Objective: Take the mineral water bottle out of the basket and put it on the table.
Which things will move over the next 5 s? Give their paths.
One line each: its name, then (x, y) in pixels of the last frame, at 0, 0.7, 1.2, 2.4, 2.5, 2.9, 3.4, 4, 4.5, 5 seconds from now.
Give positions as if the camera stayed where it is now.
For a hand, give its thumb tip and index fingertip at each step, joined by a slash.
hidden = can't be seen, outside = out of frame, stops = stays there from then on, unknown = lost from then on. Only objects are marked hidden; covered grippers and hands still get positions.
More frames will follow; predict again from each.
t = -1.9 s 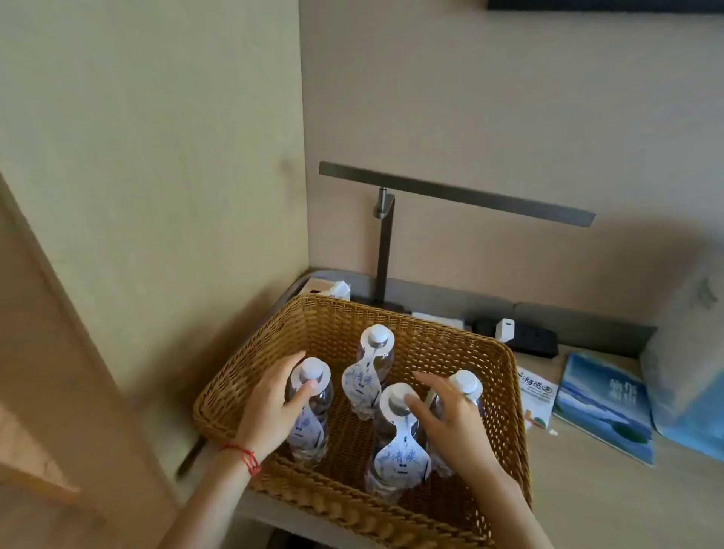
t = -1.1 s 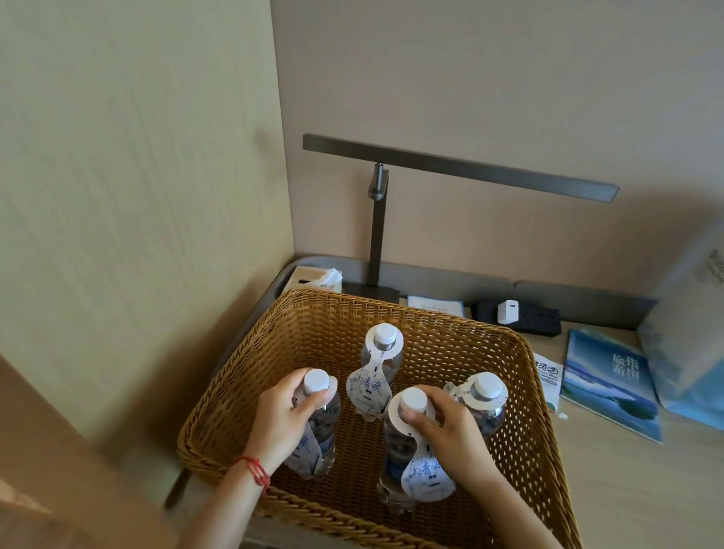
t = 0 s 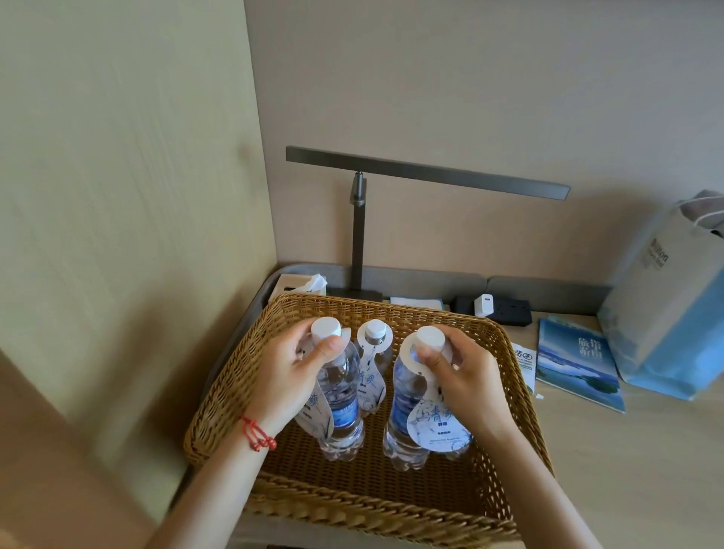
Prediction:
clear water bottle with white cap: (336, 394) (388, 463) outside outside outside outside (579, 433) (558, 402) stops
clear water bottle with white cap: (415, 401) (525, 426) outside outside outside outside (629, 410) (594, 382) (603, 381) (600, 377)
white and blue paper neck label: (316, 394) (382, 492) outside outside outside outside (608, 445) (586, 409) (590, 401) (587, 397)
white and blue paper neck label: (433, 404) (562, 423) outside outside outside outside (660, 411) (621, 382) (628, 379) (626, 376)
left hand: (342, 338)/(340, 323) (385, 364)/(372, 348) outside outside outside outside (615, 393)/(614, 383) (601, 366)/(587, 354) (597, 374)/(585, 350) (639, 429)/(601, 408)
right hand: (416, 344)/(420, 332) (490, 334)/(483, 322) outside/(586, 545) outside outside outside (634, 376)/(622, 363) (605, 356)/(593, 343) (619, 350)/(603, 329) (671, 390)/(643, 357)

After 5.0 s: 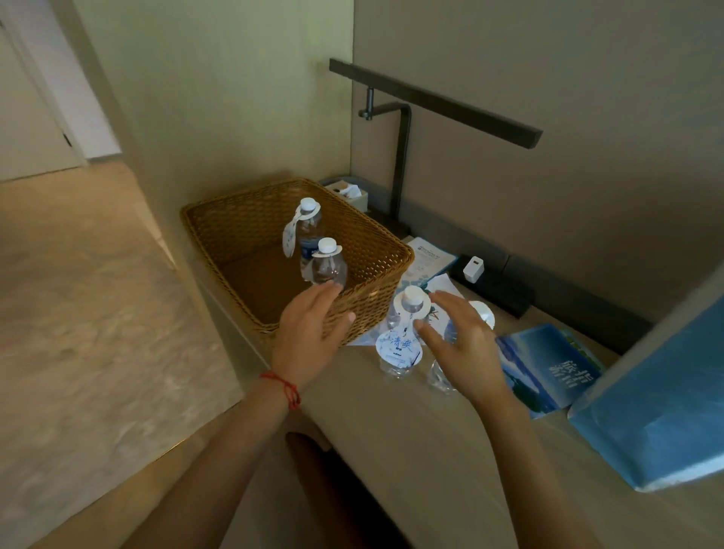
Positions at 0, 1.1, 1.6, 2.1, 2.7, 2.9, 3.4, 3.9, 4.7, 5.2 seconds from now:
clear water bottle with white cap: (310, 238) (310, 238) (310, 239) (314, 244) (306, 247) (293, 239) (254, 214) (203, 259) (223, 435) (332, 456)
clear water bottle with white cap: (328, 267) (328, 267) (323, 275) (321, 271) (322, 271) (315, 259) (294, 234) (270, 259) (329, 480) (453, 495)
white and blue paper neck label: (292, 231) (292, 231) (298, 222) (297, 240) (286, 243) (270, 234) (223, 210) (161, 257) (174, 450) (294, 472)
white and blue paper neck label: (315, 259) (315, 259) (316, 258) (317, 252) (320, 248) (318, 229) (295, 195) (258, 193) (326, 382) (450, 408)
left hand: (349, 313)/(338, 286) (277, 219)/(274, 202) (301, 207)/(298, 196) (317, 212)/(314, 204) (306, 212)/(305, 204) (293, 196)/(292, 184) (245, 157)/(248, 148) (185, 178)/(179, 165) (205, 385)/(216, 360) (349, 419)/(351, 403)
right hand: (415, 319)/(427, 290) (320, 235)/(334, 223) (315, 246)/(325, 234) (317, 252)/(324, 235) (322, 247)/(326, 235) (318, 231)/(322, 220) (299, 195)/(305, 187) (275, 189)/(273, 178) (349, 388)/(344, 386) (467, 422)/(468, 406)

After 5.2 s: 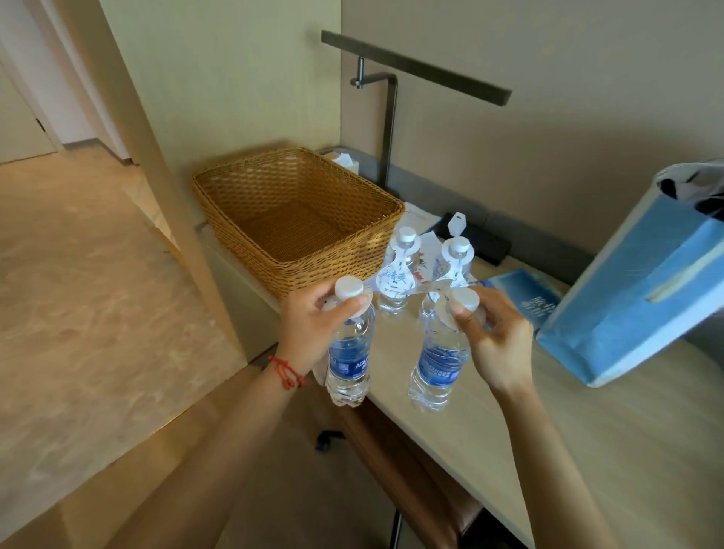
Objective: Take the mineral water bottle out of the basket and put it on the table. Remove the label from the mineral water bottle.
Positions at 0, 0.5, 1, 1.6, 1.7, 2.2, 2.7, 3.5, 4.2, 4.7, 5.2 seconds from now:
clear water bottle with white cap: (350, 344) (403, 335) (413, 338) stops
clear water bottle with white cap: (442, 352) (496, 342) stops
white and blue paper neck label: (324, 349) (389, 342) (401, 348) (403, 350) (402, 351) (416, 341) (410, 336) stops
white and blue paper neck label: (439, 294) (488, 295) (491, 297) (491, 308) (491, 309) (490, 316) (490, 315) (501, 319) (513, 301) (545, 383) (527, 405)
left hand: (367, 294)/(366, 287) (423, 297)/(421, 287) (435, 306)/(429, 296) (437, 308)/(431, 296) (437, 308)/(429, 296) (431, 310)/(424, 288) (483, 346)/(475, 323) (510, 354)/(482, 317) (512, 354)/(483, 318) (490, 393)/(480, 374) (503, 431)/(490, 405)
right hand: (452, 302)/(452, 292) (496, 310)/(499, 297) (498, 313)/(500, 299) (496, 319)/(501, 306) (495, 319)/(501, 306) (501, 318)/(507, 308) (531, 331)/(525, 326) (517, 320)/(518, 323) (537, 309)/(537, 311) (564, 395)/(564, 397) (557, 440)/(555, 443)

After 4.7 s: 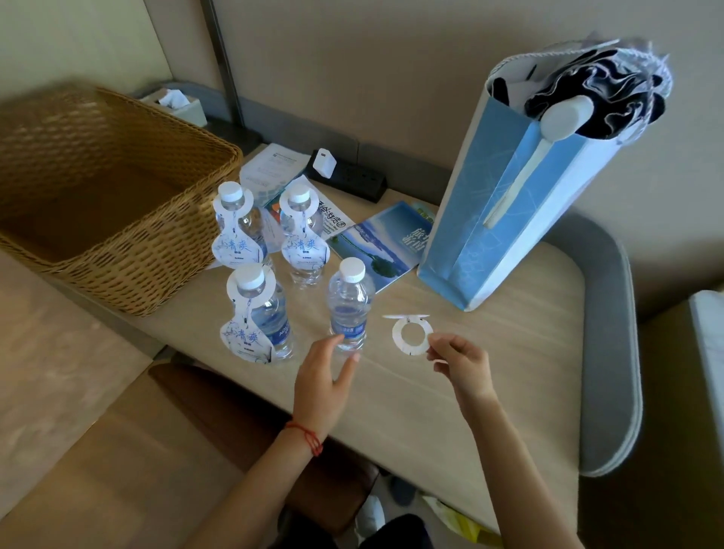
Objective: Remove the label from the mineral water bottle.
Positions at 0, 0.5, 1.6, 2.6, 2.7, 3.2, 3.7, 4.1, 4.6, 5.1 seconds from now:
clear water bottle with white cap: (264, 314) (264, 314) (264, 314) (252, 316) (249, 315) (266, 313) stops
white and blue paper neck label: (246, 323) (246, 323) (246, 323) (253, 326) (253, 325) (242, 306) (317, 391) (367, 398) (369, 394) (362, 400)
white and blue paper neck label: (411, 329) (400, 353) stops
left hand: (354, 357)/(343, 338) (376, 389)/(364, 363) (234, 341)/(221, 315) (242, 310)/(247, 271) (235, 308)/(244, 270) (250, 311)/(255, 280) (247, 314)/(245, 277) (248, 314)/(245, 276) (247, 314)/(244, 276) (227, 298)/(224, 271)
right hand: (429, 338)/(426, 341) (432, 378)/(430, 383) (298, 319)/(291, 327) (263, 277)/(254, 282) (263, 276)/(255, 281) (258, 266)/(252, 273) (339, 365)/(334, 372) (396, 372)/(390, 378) (403, 364)/(407, 364) (329, 306)/(322, 305)

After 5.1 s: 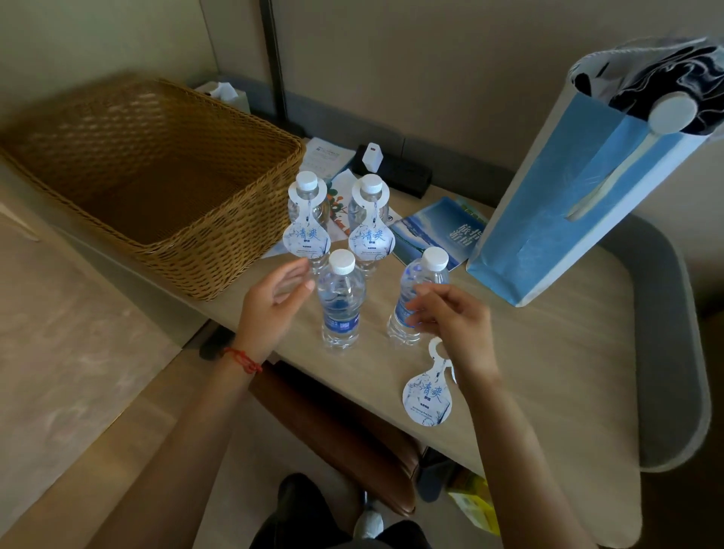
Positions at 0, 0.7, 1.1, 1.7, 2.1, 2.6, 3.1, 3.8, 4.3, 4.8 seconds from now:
white and blue paper neck label: (307, 225) (307, 225) (307, 219) (305, 203) (318, 205) (371, 208) (409, 294) (430, 386) stops
left hand: (313, 282)/(310, 256) (292, 210)/(287, 186) (301, 216)/(303, 194) (301, 217)/(301, 195) (294, 212)/(293, 187) (298, 245)/(307, 228) (350, 291)/(340, 253) (348, 292)/(341, 260) (332, 267)/(341, 251) (345, 221)/(344, 201)
right hand: (419, 291)/(412, 291) (341, 193)/(334, 194) (326, 198)/(323, 202) (320, 183)/(317, 184) (335, 179)/(331, 180) (399, 179)/(390, 181) (436, 266)/(431, 270) (450, 364)/(445, 367) (470, 326)/(466, 325) (444, 207)/(439, 211)

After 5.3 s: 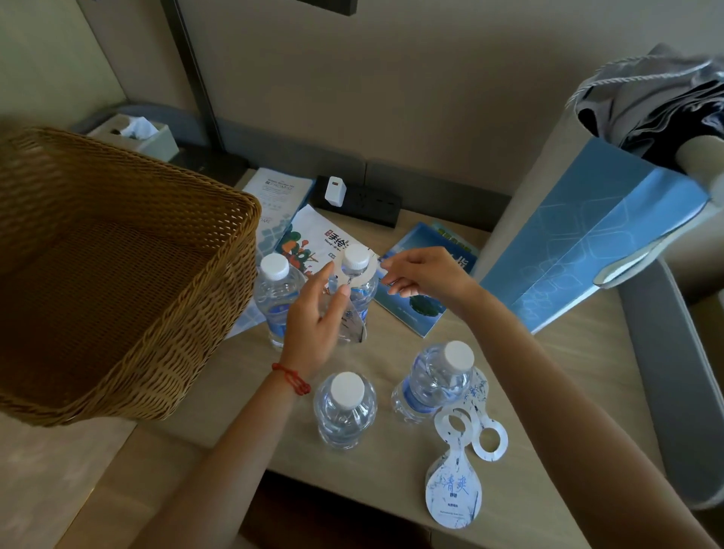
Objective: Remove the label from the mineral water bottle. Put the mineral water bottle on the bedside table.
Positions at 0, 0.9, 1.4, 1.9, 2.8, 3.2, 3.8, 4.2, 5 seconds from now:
white and blue paper neck label: (352, 297) (371, 304) (370, 303) (380, 294) (415, 328) (405, 342) (406, 348) stops
left hand: (344, 284)/(334, 258) (328, 310)/(334, 289) (354, 300)/(345, 270) (351, 301)/(339, 270) (352, 301)/(342, 270) (351, 302)/(337, 270) (329, 328)/(334, 309) (318, 384)/(325, 369) (363, 431)/(343, 387)
right hand: (385, 268)/(379, 269) (381, 279)/(363, 264) (378, 267)/(375, 272) (379, 261)/(375, 262) (426, 303)/(428, 311) (418, 314)/(419, 322) (459, 298)/(437, 302) (451, 386)/(448, 347) (414, 406)/(427, 367)

